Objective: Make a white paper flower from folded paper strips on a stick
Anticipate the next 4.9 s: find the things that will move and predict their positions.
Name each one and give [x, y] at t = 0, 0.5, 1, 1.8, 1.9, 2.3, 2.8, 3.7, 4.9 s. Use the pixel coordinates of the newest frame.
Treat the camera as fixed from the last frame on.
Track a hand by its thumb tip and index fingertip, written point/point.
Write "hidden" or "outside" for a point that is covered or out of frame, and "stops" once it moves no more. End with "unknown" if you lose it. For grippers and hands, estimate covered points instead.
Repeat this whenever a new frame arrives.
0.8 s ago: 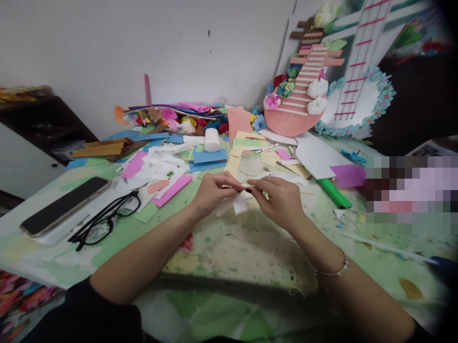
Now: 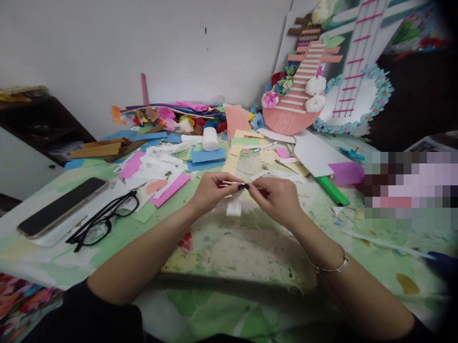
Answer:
white folded paper strip flower: [235, 204] [237, 203] [239, 202] [237, 202] [237, 202] [235, 202] [235, 202] [238, 200] [243, 194]
right hand: [249, 185]/[258, 198] [249, 186]/[254, 193] [249, 186]/[251, 190] [250, 187]/[249, 195] [250, 187]/[251, 196] [247, 188]/[248, 194] [247, 189]/[249, 193] [248, 189]/[247, 191] [250, 184]/[252, 193]

